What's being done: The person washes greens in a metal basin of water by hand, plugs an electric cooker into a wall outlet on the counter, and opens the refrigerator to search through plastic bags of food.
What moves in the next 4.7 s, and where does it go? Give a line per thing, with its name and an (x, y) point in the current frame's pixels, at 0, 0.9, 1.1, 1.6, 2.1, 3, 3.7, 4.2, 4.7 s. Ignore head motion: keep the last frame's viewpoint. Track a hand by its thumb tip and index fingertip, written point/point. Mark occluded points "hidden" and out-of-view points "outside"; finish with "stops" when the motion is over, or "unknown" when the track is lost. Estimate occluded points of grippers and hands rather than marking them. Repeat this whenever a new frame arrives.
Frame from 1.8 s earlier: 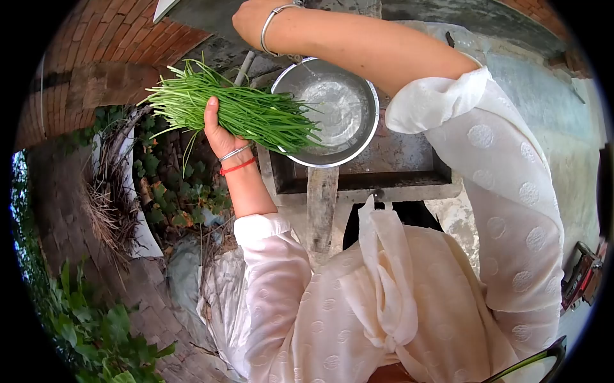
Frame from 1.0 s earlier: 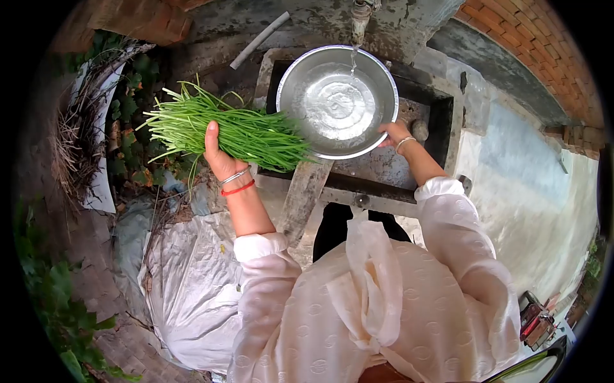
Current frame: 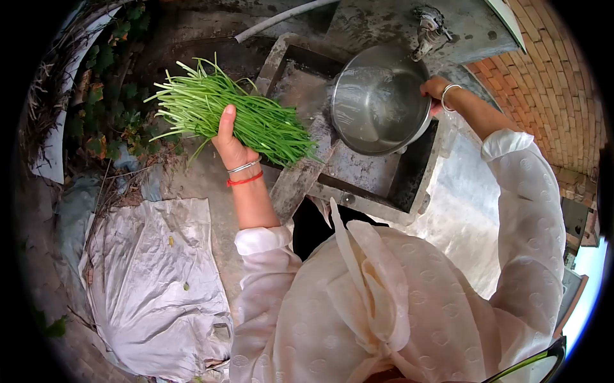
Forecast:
bunch of green chives: (233, 117) (231, 126) (240, 154) (262, 142) (339, 90) (352, 109) (352, 109) (357, 110) (344, 111)
round metal basin: (381, 100) (435, 124) (440, 132) (435, 133) (365, 106) (359, 103) (354, 105) stops
left hand: (231, 109)/(223, 97) (224, 117)/(226, 106) (234, 149)/(238, 130) (262, 135)/(266, 119) (347, 73)/(346, 71) (329, 138)/(306, 119) unknown
right hand: (422, 92)/(423, 96) (465, 100)/(467, 93) (478, 127)/(477, 127) (465, 160)/(463, 163) (382, 139)/(377, 137) (428, 24)/(444, 27) unknown

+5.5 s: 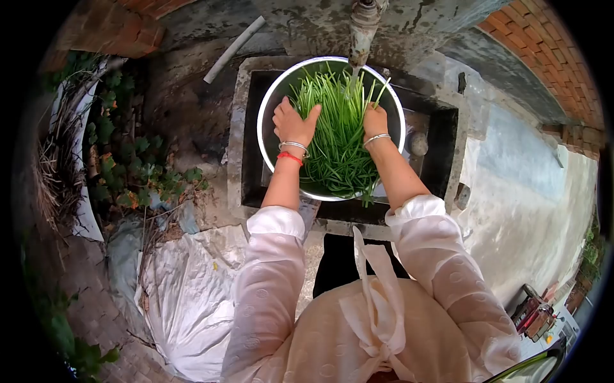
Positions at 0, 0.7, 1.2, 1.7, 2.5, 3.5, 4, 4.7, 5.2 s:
bunch of green chives: (336, 132) (338, 131) (333, 129) (338, 131) (326, 137) (330, 136) (322, 141) (321, 137) (328, 137)
left hand: (316, 110)/(289, 100) (349, 116)/(343, 115) (350, 125)/(348, 123) (343, 125)/(340, 123) (298, 109)/(306, 109) (311, 110)/(311, 106) (309, 134)/(279, 122) (308, 179)/(310, 175) (271, 263)/(257, 249)
right hand: (366, 102)/(361, 104) (371, 109)/(372, 109) (349, 117)/(354, 112) (423, 82)/(423, 87) (324, 96)/(332, 97) (341, 99)/(344, 92) (314, 135)/(312, 105) (333, 130)/(335, 116) (488, 154)/(476, 141)

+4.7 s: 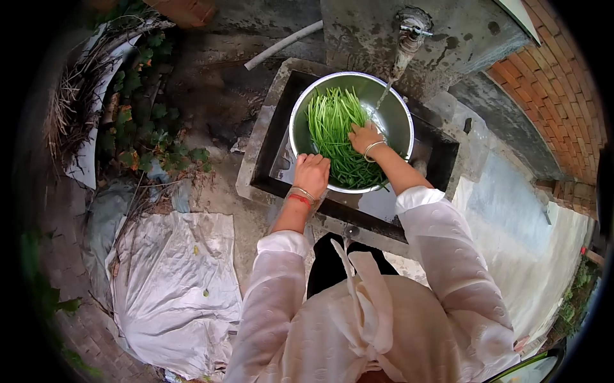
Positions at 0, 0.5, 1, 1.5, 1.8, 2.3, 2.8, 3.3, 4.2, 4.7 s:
left hand: (327, 165)/(329, 162) (280, 226)/(272, 210) (271, 280)/(268, 271) (296, 325)/(293, 316) (303, 335)/(300, 324) (461, 361)/(472, 333) (471, 345)/(474, 319) (323, 283)/(323, 271) (290, 183)/(284, 173) (337, 124)/(323, 122)
right hand: (354, 133)/(357, 123) (478, 165)/(469, 156) (473, 243)/(470, 240) (445, 307)/(444, 303) (432, 330)/(430, 330) (476, 318)/(476, 311) (472, 323)/(472, 322) (493, 262)/(487, 262) (321, 154)/(324, 153) (349, 124)/(366, 119)

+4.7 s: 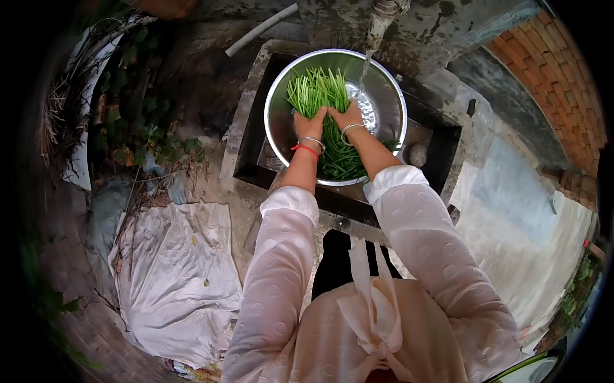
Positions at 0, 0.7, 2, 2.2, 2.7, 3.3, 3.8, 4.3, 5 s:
bunch of green chives: (331, 123) (337, 121) (343, 121) (343, 121) (346, 122) (350, 121) (338, 120) stops
left hand: (319, 107)/(306, 106) (321, 103)/(307, 99) (328, 98)/(328, 88) (325, 97)/(327, 90) (343, 108)/(340, 95) (351, 122)/(345, 105) (330, 101)/(310, 95) (320, 89)/(333, 90) (341, 136)/(314, 106)
right hand: (333, 108)/(354, 100) (351, 98)/(362, 94) (369, 102)/(372, 94) (381, 97)/(387, 93) (346, 96)/(347, 100) (355, 94)/(357, 101) (350, 95)/(361, 97) (341, 94)/(345, 92) (350, 95)/(351, 87)

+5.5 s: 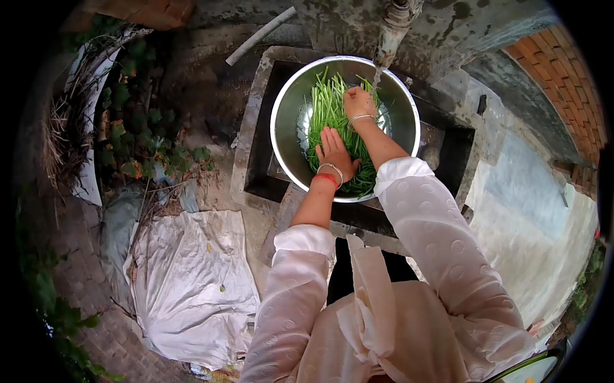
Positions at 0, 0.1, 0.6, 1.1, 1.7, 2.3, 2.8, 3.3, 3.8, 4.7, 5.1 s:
bunch of green chives: (341, 129) (342, 130) (343, 133) (347, 140) (353, 141) (351, 139) (349, 140) (350, 140) (348, 136) (342, 139) (342, 140)
right hand: (346, 95)/(348, 95) (347, 94)/(348, 92) (350, 99)/(353, 97) (367, 121)/(371, 119) (481, 160)/(470, 157) (398, 124)/(397, 128) (362, 114)/(365, 111) (516, 155)/(505, 149) (379, 143)/(384, 129) (360, 129)/(360, 114) (348, 121)/(359, 113)

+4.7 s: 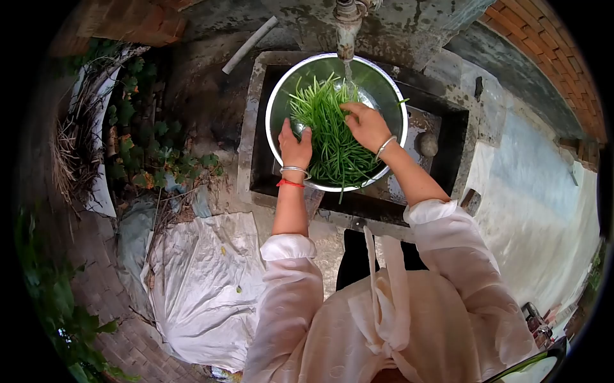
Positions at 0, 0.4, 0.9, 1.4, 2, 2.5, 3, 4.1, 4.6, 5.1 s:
bunch of green chives: (333, 132) (334, 133) (338, 122) (334, 122) (339, 124) (340, 115) (335, 127) (343, 123) (343, 123) hidden
left hand: (312, 129)/(286, 119) (322, 120)/(322, 114) (321, 122)/(299, 103) (325, 150)/(317, 132) (315, 165)/(312, 168) (313, 164)/(310, 167) (315, 165)/(312, 170) (392, 244)/(397, 234) (446, 260)/(448, 252) (479, 257)/(477, 253)
right hand: (347, 121)/(346, 107) (337, 115)/(348, 106) (347, 106)/(354, 79) (338, 123)/(337, 101) (342, 120)/(338, 104) (307, 129)/(301, 104) (369, 147)/(364, 136) (451, 309)/(454, 306) (410, 336)/(408, 334) (426, 325)/(425, 324)

